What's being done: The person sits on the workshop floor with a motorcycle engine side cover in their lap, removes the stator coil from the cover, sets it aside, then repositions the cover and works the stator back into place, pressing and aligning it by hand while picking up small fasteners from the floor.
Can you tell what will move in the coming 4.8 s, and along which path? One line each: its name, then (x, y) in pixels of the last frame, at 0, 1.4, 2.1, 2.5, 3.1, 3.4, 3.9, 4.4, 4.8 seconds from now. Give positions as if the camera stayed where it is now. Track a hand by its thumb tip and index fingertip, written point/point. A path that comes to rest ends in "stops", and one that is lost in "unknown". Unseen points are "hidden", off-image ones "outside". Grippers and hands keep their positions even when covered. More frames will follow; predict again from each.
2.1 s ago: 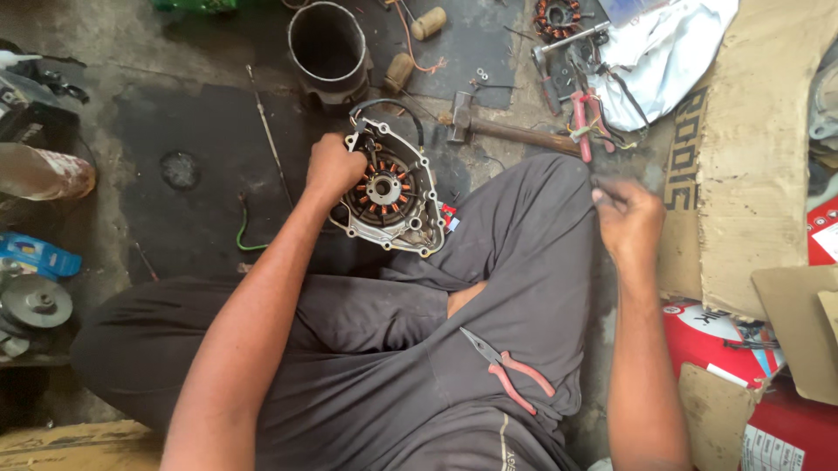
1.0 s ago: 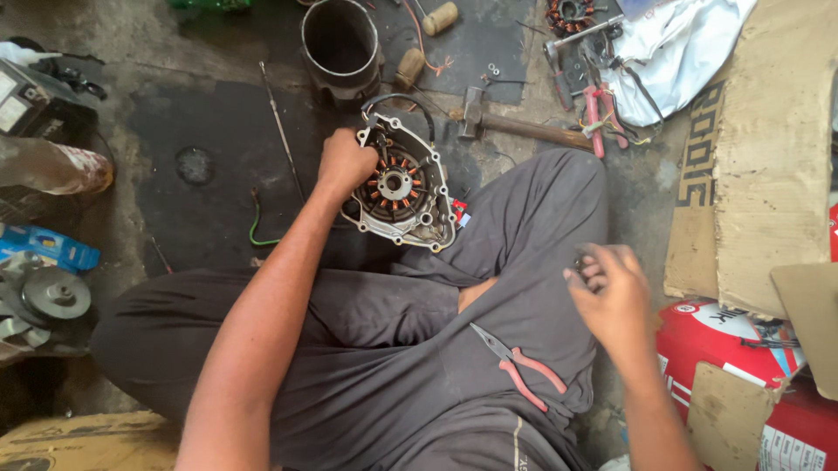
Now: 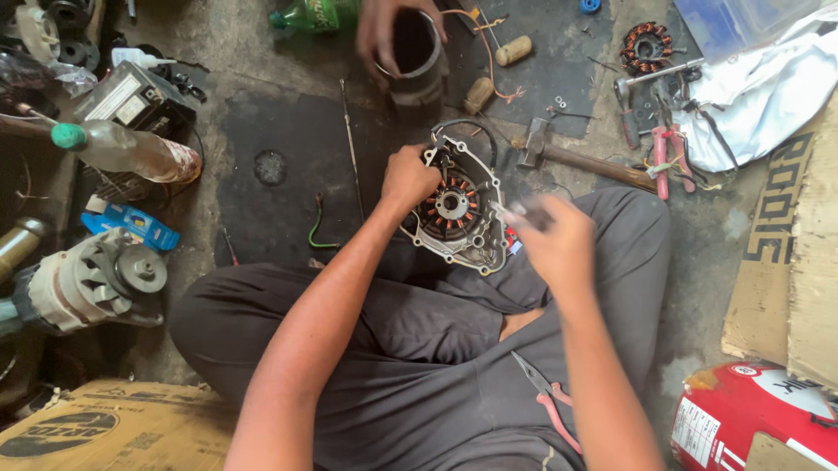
small metal socket tool: (528, 213) (490, 187) (464, 173) (466, 178) (468, 168) (468, 170) (469, 173) (468, 175) (478, 172)
right hand: (510, 219)/(521, 211) (487, 201)/(485, 188) (460, 179)/(458, 163) (463, 185)/(459, 166) (471, 178)/(464, 161) (466, 174)/(463, 158) (463, 176)/(464, 165) (468, 179)/(467, 166) (463, 176)/(462, 160)

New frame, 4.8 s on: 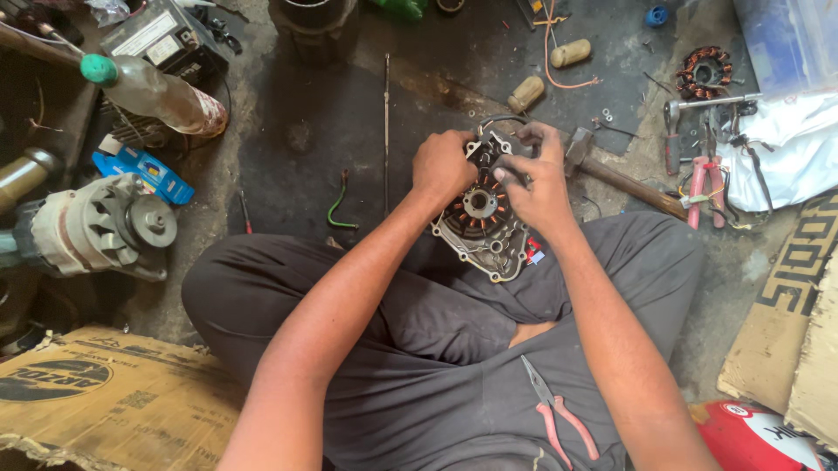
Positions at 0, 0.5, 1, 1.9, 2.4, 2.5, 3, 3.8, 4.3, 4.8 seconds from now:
small metal socket tool: (512, 173) (599, 174) (579, 177) hidden hidden hidden hidden hidden (586, 180) (566, 195)
metal T-handle wrench: (690, 105) (690, 105) (690, 105) (674, 132) (695, 153) (693, 155) (693, 147) stops
small metal retaining clip: hidden (577, 188) (558, 202) stops
left hand: (465, 163)/(474, 137) (464, 164)/(472, 136) (455, 164)/(457, 135) (442, 162)/(440, 128) (449, 163)/(444, 130) (452, 163)/(447, 130) (458, 161)/(451, 131) (456, 139)/(446, 107) (547, 183)/(547, 172) (550, 207)/(552, 192)
right hand: (496, 175)/(498, 158) (590, 179)/(594, 170) (573, 179)/(584, 175) (714, 135)/(747, 101) (716, 168)/(717, 156) (681, 183)/(681, 171) (672, 176)/(678, 166) (732, 79)/(733, 86) (609, 151)/(605, 144) (583, 179)/(568, 197)

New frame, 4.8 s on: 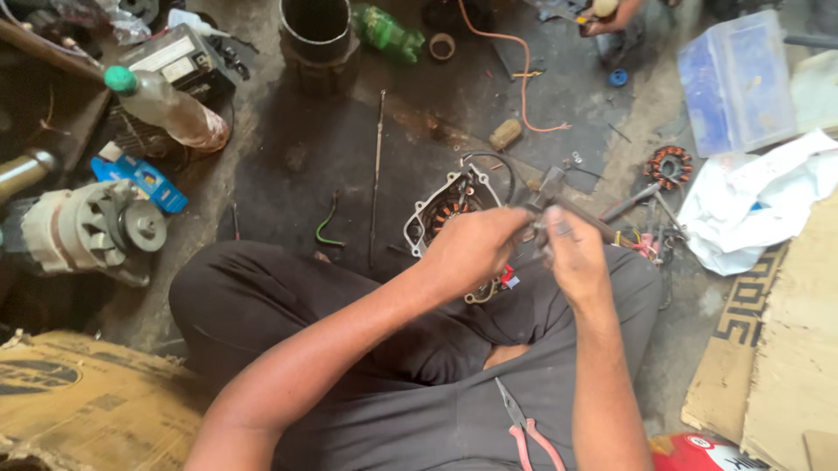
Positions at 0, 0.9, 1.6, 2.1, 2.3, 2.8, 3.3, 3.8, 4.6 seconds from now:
engine side cover with copper stator: (449, 220) (449, 220) (449, 220) (449, 220) (449, 220) (449, 220) (449, 220) (449, 220) (467, 236)
small metal socket tool: (540, 228) hidden hidden hidden hidden hidden hidden (648, 407) (503, 237)
left hand: (524, 236)/(526, 223) (555, 349)/(561, 334) (614, 340)/(621, 281) (646, 296)/(662, 251) (581, 339)/(601, 300) (544, 343)/(562, 327) (634, 294)/(641, 245) (558, 359)/(584, 332) (461, 266)/(444, 209)
right hand: (555, 214)/(542, 230) (607, 313)/(652, 294) (650, 293)/(644, 262) (606, 328)/(622, 298) (618, 302)/(639, 276) (609, 316)/(642, 308) (536, 385)/(544, 374) (644, 392)/(650, 377) (495, 247)/(504, 228)

